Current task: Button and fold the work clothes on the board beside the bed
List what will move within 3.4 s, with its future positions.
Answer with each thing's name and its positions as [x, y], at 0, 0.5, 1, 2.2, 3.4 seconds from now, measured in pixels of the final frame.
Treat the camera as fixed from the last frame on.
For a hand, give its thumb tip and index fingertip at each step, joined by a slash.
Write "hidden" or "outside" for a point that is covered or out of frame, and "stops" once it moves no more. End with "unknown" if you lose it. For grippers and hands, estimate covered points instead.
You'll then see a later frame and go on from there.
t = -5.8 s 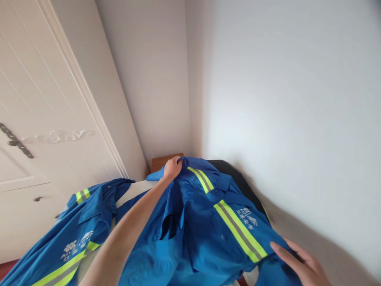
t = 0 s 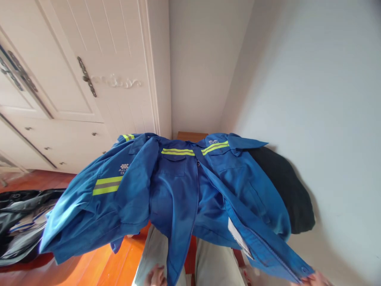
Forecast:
blue work jacket with reflective stripes: hidden [197, 175] [196, 174] [197, 167] [197, 163]

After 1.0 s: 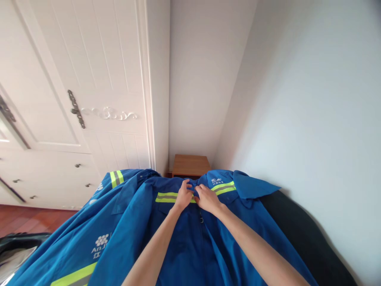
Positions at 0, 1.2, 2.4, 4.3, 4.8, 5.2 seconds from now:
blue work jacket with reflective stripes: [199, 234] [200, 222] [201, 217] hidden [38, 229] hidden
left hand: [189, 192]/[190, 182] [193, 190]/[195, 192] [191, 185]/[193, 187] unknown
right hand: [195, 196]/[195, 191] [195, 188]/[197, 190] [204, 177]/[205, 184] unknown

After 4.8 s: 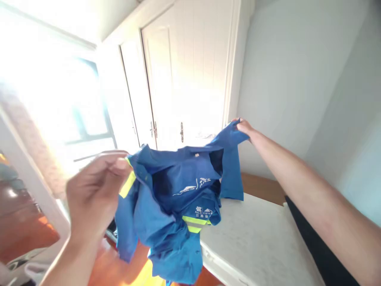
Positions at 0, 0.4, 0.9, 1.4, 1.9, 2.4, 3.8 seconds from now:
blue work jacket with reflective stripes: [179, 187] [188, 201] [182, 203] [184, 223] [183, 224] [186, 220] [188, 226]

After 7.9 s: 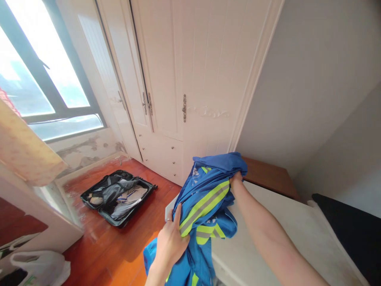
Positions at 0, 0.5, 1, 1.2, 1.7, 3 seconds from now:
blue work jacket with reflective stripes: [201, 208] [201, 204] [197, 206] [199, 211] [219, 216] [219, 216]
black garment: [354, 234] [354, 234] [354, 234] [354, 234] [354, 234] outside
left hand: [182, 235]/[180, 205] [181, 237]/[178, 206] [183, 238]/[174, 206] [188, 233]/[171, 209] outside unknown

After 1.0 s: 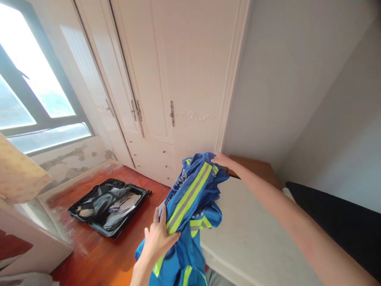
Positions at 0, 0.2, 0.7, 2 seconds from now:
blue work jacket with reflective stripes: [186, 203] [186, 207] [203, 207] [203, 207]
left hand: [174, 232]/[165, 205] [177, 227]/[162, 208] outside/[281, 268] outside
right hand: [213, 166]/[212, 160] [238, 199]/[231, 190] outside outside

